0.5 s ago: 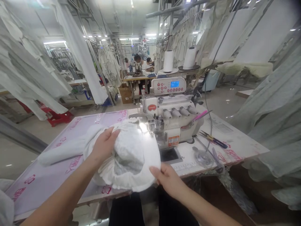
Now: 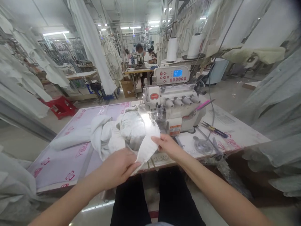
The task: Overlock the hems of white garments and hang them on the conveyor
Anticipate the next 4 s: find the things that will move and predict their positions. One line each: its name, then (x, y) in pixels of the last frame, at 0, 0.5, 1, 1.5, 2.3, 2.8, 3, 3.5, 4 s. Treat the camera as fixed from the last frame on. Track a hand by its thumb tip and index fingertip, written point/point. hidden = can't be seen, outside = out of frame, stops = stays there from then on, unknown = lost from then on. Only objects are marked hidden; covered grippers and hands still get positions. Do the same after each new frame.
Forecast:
white garment with elastic waistband: (123, 133) (127, 165) (125, 162) (127, 153) (125, 125) (118, 125) (112, 126) (107, 128) (105, 129)
dark-handled thread snips: (215, 130) (215, 130) (215, 130) (215, 130) (215, 130) (215, 130) (209, 128) (202, 128) (153, 129)
left hand: (141, 167)/(135, 174) outside (132, 155)/(131, 160) (116, 134)/(114, 142) (131, 116)/(130, 110) (140, 136)/(148, 128) (139, 126)/(142, 126) (125, 138)/(131, 126) (124, 148)/(131, 132)
right hand: (151, 136)/(154, 143) (151, 218)/outside (151, 206)/(151, 221) unknown

